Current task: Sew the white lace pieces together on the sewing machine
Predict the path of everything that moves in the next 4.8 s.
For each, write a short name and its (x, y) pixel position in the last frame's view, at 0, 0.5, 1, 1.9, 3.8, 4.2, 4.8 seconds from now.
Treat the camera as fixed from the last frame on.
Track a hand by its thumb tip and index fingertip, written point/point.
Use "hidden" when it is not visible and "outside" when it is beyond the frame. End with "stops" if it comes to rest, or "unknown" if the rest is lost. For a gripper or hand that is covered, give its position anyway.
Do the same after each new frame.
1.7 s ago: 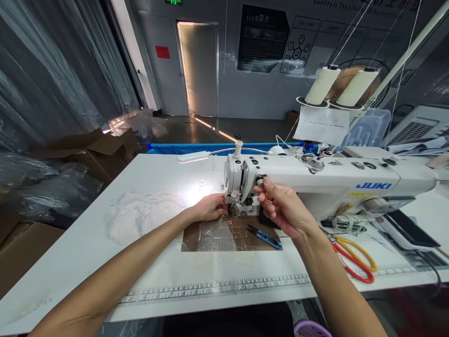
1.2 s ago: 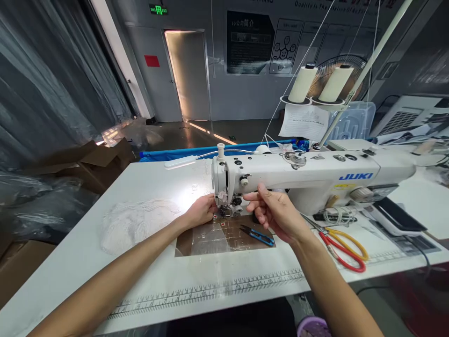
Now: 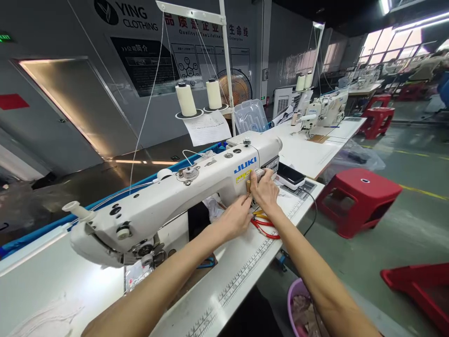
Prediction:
sheer white lace piece: (139, 277) (139, 277) (139, 277) (139, 277) outside outside (40, 313)
left hand: (252, 217)/(258, 201) (253, 221)/(260, 205) (256, 224)/(260, 206) (257, 229)/(259, 207) (109, 294)/(101, 302) (46, 305)/(44, 302) (38, 306)/(30, 309)

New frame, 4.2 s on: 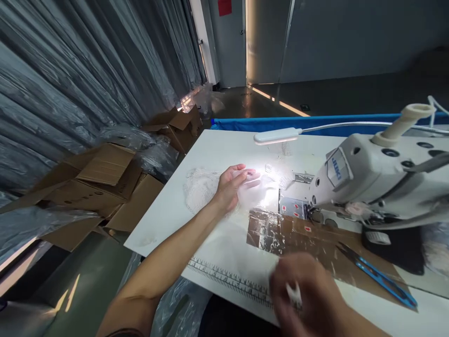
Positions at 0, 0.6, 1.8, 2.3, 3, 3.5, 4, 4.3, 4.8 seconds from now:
sheer white lace piece: (253, 190) (256, 182) (259, 181) (257, 182) (258, 182) (260, 180) (262, 181) (263, 181) (262, 176)
left hand: (251, 173)/(245, 168) (244, 168)/(236, 165) (247, 168)/(238, 166) (245, 169)/(237, 166) (246, 172)/(242, 164) (246, 178)/(252, 175) (250, 182)/(251, 183) (250, 182)/(250, 185) (242, 171)/(249, 170)
right hand: (278, 279)/(275, 254) (270, 175)/(269, 170) (280, 175)/(275, 165) (271, 176)/(275, 167) (273, 174)/(273, 169) (276, 173)/(276, 169) (279, 179)/(284, 168) (283, 180)/(287, 166) (281, 180)/(283, 166)

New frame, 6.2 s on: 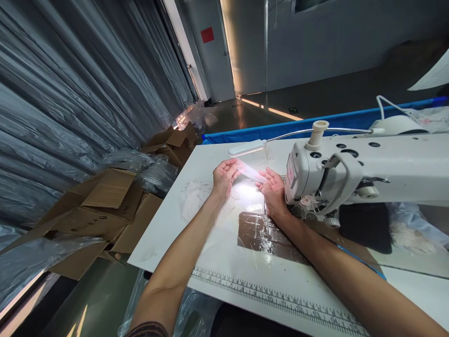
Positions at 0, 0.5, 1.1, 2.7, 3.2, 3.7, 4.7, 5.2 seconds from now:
sheer white lace piece: (250, 173) (250, 173) (247, 181) hidden (278, 231) (277, 232) (264, 231) (269, 233)
left hand: (239, 166)/(237, 163) (236, 166)/(237, 163) (241, 175)/(243, 167) unknown
right hand: (263, 181)/(265, 169) (265, 184)/(265, 170) (247, 189)/(247, 182) (342, 220)/(323, 229) (380, 210)/(359, 217) (385, 198)/(346, 204) (287, 247)/(280, 240) (286, 248)/(284, 245)

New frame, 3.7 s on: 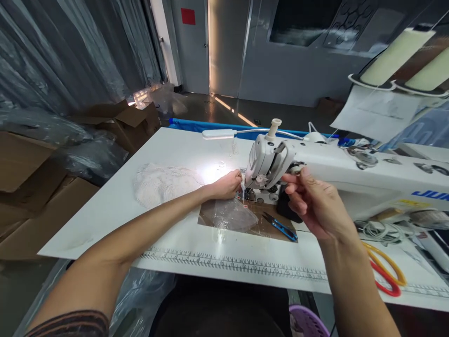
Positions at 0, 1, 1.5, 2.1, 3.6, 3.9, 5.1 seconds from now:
sheer white lace piece: (234, 214) (225, 205) (228, 211) (230, 213) (233, 213) (241, 212) (240, 210)
left hand: (241, 189)/(242, 192) (230, 198)/(231, 187) (223, 190)/(225, 186) (239, 191)/(243, 191) (235, 181)/(234, 183) (244, 227)/(246, 209) (241, 211)/(241, 213)
right hand: (303, 169)/(283, 179) (241, 218)/(236, 215) (240, 222)/(238, 221) (244, 215)/(246, 219) (249, 214)/(248, 214) (251, 211)/(250, 210) (253, 212)/(244, 203)

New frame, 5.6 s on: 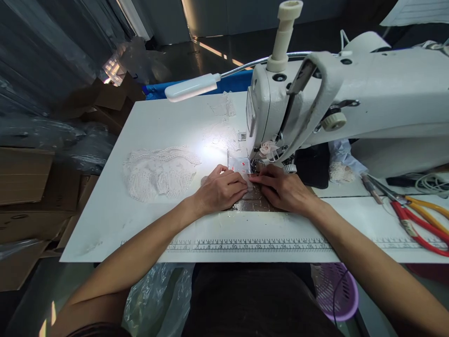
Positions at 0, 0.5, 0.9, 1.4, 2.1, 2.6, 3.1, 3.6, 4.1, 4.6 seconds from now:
left hand: (247, 190)/(247, 191) (247, 189)/(247, 192) (248, 192)/(246, 191) (247, 193)/(246, 193) (246, 193)/(249, 191) (246, 193)/(247, 192) (246, 191)/(247, 191) (245, 183)/(246, 178) (249, 179)/(248, 175) (247, 175)/(252, 170)
right hand: (263, 186)/(249, 178) (262, 188)/(249, 180) (264, 194)/(248, 186) (264, 196)/(249, 190) (264, 195)/(250, 191) (264, 190)/(250, 183) (264, 196)/(250, 191) (264, 198)/(249, 191) (262, 196)/(251, 188) (262, 195)/(250, 184)

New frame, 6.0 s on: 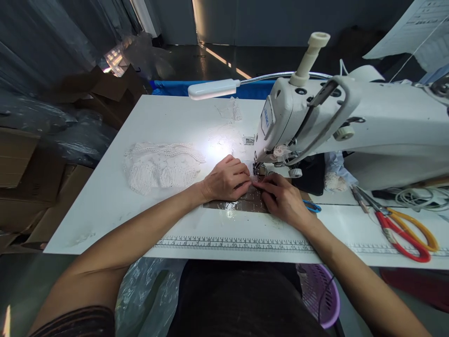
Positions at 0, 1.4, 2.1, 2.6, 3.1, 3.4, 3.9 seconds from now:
left hand: (250, 181)/(247, 183) (251, 179)/(253, 172) (249, 190)/(255, 190) (253, 187)/(252, 190) (251, 187)/(249, 192) (250, 187)/(248, 192) (249, 194)/(250, 194)

